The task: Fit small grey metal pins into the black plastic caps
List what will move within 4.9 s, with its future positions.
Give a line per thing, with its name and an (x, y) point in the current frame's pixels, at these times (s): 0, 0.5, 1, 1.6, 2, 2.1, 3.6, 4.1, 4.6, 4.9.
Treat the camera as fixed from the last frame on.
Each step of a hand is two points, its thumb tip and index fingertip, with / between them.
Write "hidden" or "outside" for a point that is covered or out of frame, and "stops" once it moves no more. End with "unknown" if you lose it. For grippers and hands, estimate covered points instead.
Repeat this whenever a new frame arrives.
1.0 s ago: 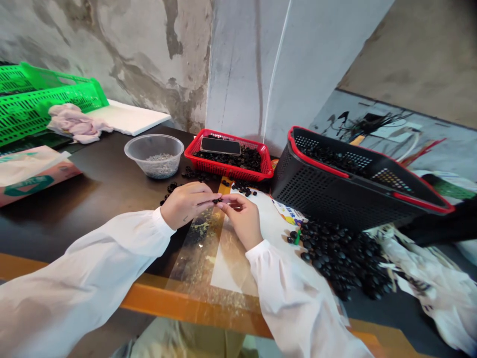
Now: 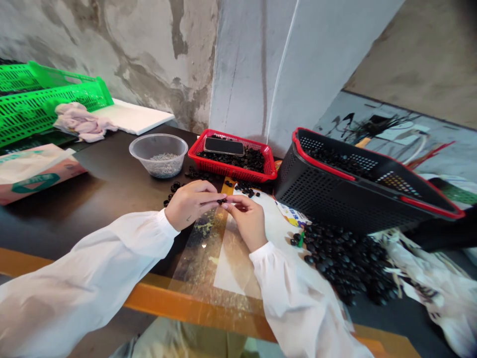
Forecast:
left hand: (220, 201)/(227, 197) (221, 204)/(220, 198) (222, 205)/(221, 198) (220, 205)/(219, 198) (218, 205)/(222, 201) (218, 206)/(221, 200) (212, 189)/(215, 188) (225, 207)/(227, 207) (223, 210)/(222, 205) (224, 206)/(224, 200)
right hand: (223, 203)/(224, 199) (223, 202)/(226, 202) (222, 202)/(225, 203) (222, 203)/(225, 203) (219, 207)/(228, 208) (220, 208)/(229, 209) (303, 224)/(296, 215) (251, 206)/(249, 204) (238, 209)/(238, 211) (243, 213)/(238, 214)

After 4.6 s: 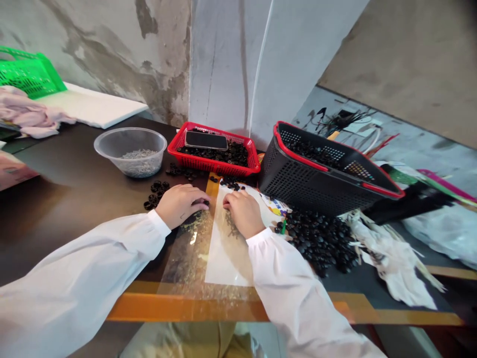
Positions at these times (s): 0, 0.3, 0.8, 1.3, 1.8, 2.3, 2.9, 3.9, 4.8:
left hand: (209, 206)/(209, 201) (210, 202)/(210, 196) (213, 207)/(212, 199) (210, 206)/(213, 203) (216, 204)/(218, 203) (215, 204)/(223, 196) (165, 182)/(159, 181) (207, 207)/(211, 200) (211, 209)/(210, 200)
right hand: (225, 204)/(225, 206) (229, 207)/(225, 209) (222, 205)/(221, 189) (219, 208)/(208, 187) (220, 204)/(224, 178) (216, 205)/(216, 196) (224, 195)/(218, 199) (208, 209)/(215, 204) (211, 209)/(218, 206)

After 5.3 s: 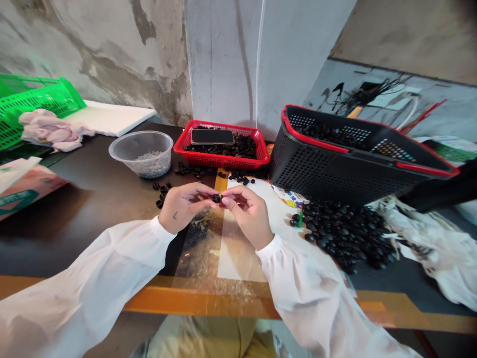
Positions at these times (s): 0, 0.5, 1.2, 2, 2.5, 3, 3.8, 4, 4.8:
black plastic cap: hidden hidden hidden hidden hidden hidden hidden (243, 188) (225, 198)
left hand: (220, 204)/(216, 194) (218, 203)/(214, 194) (217, 203)/(215, 193) (218, 208)/(218, 200) (211, 204)/(214, 190) (217, 207)/(223, 203) (241, 226)/(239, 227) (229, 207)/(229, 206) (222, 197)/(225, 194)
right hand: (223, 198)/(222, 196) (220, 201)/(219, 195) (219, 202)/(219, 197) (219, 210)/(213, 193) (224, 202)/(218, 185) (327, 210)/(316, 203) (254, 184)/(251, 180) (243, 189)/(239, 183) (225, 200)/(219, 193)

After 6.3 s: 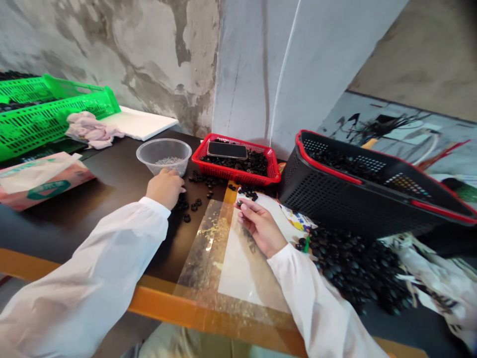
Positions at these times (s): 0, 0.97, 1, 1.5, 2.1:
black plastic cap: (238, 204) (234, 206) (235, 206) (229, 207) (230, 209)
right hand: (241, 206)/(239, 200) (234, 210)/(235, 203) (234, 210)/(234, 203) (232, 211)/(231, 205) (231, 213)/(233, 207)

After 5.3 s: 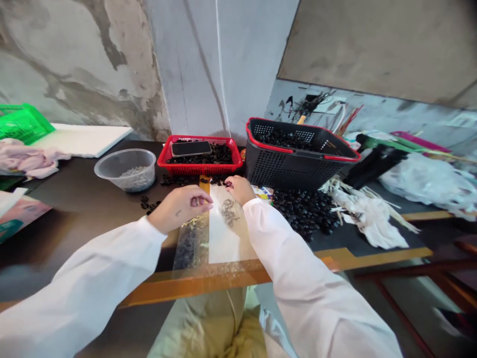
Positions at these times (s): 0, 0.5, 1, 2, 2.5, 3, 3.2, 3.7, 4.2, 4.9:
black plastic cap: hidden (221, 184) (213, 186) (211, 187) (234, 171) (223, 180) (222, 180) (220, 183) (217, 184) (215, 186)
left hand: (214, 207)/(211, 202) (220, 207)/(218, 209) (209, 188)/(209, 187) (206, 184)/(205, 183) (215, 195)/(216, 191) (208, 188)/(211, 182) (206, 187)/(208, 189) (211, 187)/(211, 187) (214, 185)/(214, 186) (214, 188)/(214, 181)
right hand: (226, 188)/(223, 184) (223, 189)/(220, 184) (214, 186)/(213, 184) (212, 184)/(213, 185) (235, 167)/(233, 168) (224, 175)/(222, 177) (223, 176)/(221, 178) (222, 179)/(220, 180) (217, 183)/(216, 182) (215, 186)/(214, 184)

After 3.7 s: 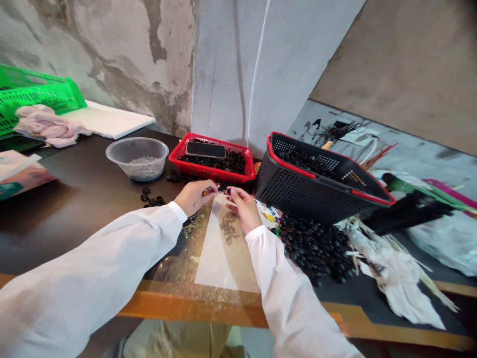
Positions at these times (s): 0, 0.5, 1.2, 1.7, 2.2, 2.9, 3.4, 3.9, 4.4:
black plastic cap: (228, 192) (224, 193) (221, 194) (223, 192) (220, 191) (214, 194) (215, 195) (215, 197) (216, 203)
black plastic ring piece: hidden hidden hidden hidden (209, 186) (211, 194) (213, 195) (213, 197) (215, 203)
left hand: (217, 194)/(217, 194) (220, 193)/(221, 193) (220, 196)/(221, 189) (174, 178)/(175, 174) (208, 190)/(207, 182) (213, 198)/(215, 190) (217, 200)/(215, 192) (216, 201)/(214, 193) (216, 204)/(218, 198)
right hand: (230, 188)/(228, 188) (225, 192)/(224, 190) (221, 195)/(221, 192) (224, 191)/(224, 190) (222, 193)/(223, 189) (216, 196)/(217, 191) (217, 195)/(220, 193) (217, 196)/(219, 197) (214, 209)/(213, 196)

